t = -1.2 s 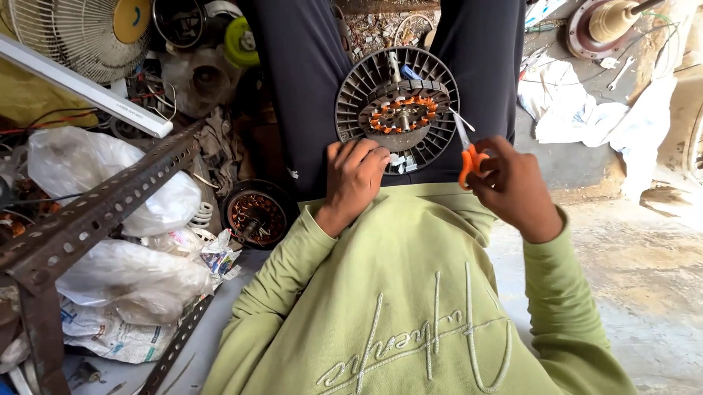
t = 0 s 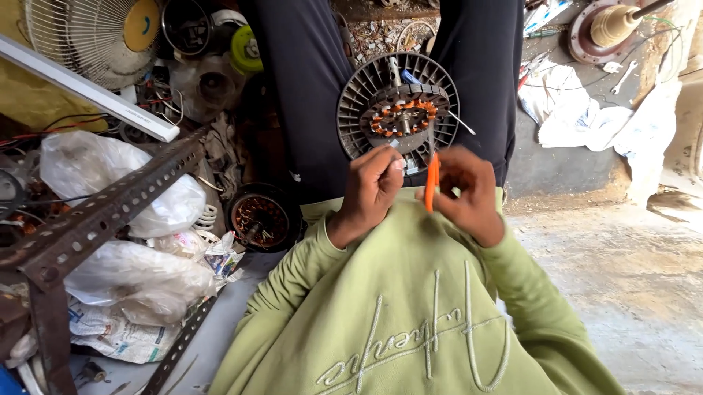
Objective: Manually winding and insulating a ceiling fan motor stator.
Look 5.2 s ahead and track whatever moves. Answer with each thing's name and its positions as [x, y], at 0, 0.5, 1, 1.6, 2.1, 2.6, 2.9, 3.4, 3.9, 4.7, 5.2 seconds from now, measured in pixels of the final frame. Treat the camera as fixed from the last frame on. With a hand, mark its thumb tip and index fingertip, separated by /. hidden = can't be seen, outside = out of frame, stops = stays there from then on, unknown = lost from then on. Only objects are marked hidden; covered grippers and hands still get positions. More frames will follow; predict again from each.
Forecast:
orange-handled scissors: [432, 172] [434, 195] [440, 198] [441, 193] [450, 153] [436, 163] stops
small insulation paper piece: [398, 163] [416, 160] [416, 160] [414, 158] [406, 156] [409, 145] [410, 138] [413, 128] [403, 127] [397, 121] [400, 120]
left hand: [399, 161]/[396, 167] [412, 161]/[411, 165] [415, 164]/[412, 173] [410, 159]/[410, 175] [405, 157]/[399, 158] [411, 159]/[405, 153] [412, 146]/[411, 152] [405, 126]/[393, 88] [389, 128]/[389, 112] [390, 124]/[383, 109] [394, 124]/[387, 109]
right hand: [422, 189]/[434, 161] [432, 226]/[422, 183] [446, 227]/[426, 192] [448, 215]/[437, 186] [451, 171]/[464, 162] [412, 170]/[420, 157] [418, 161]/[423, 151] [425, 128]/[422, 124] [413, 131]/[406, 121] [403, 119]/[400, 113] [403, 122]/[396, 113]

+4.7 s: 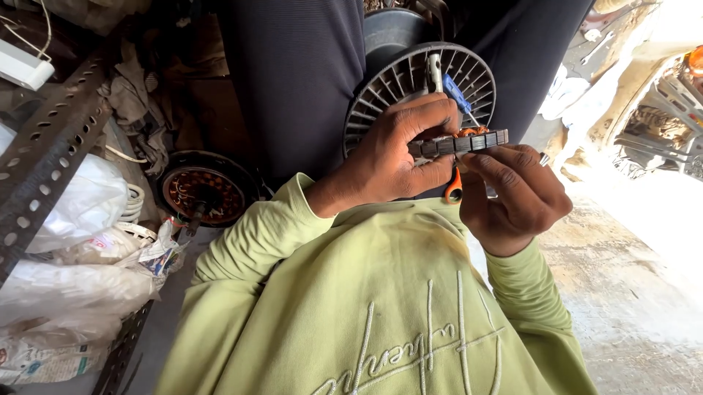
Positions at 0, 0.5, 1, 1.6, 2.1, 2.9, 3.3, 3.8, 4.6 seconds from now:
left hand: [449, 158]/[446, 137] [451, 156]/[447, 133] [443, 154]/[446, 124] [455, 158]/[447, 133] [459, 170]/[452, 146] [468, 179]/[479, 153] [467, 175]/[473, 147] [466, 169]/[466, 132] [467, 177]/[460, 147]
right hand: [465, 153]/[471, 152] [463, 155]/[463, 147] [457, 156]/[463, 149] [464, 152]/[494, 138] [474, 172]/[503, 171] [476, 161]/[513, 162] [481, 156]/[511, 156] [466, 154]/[491, 165] [480, 98]/[495, 53]

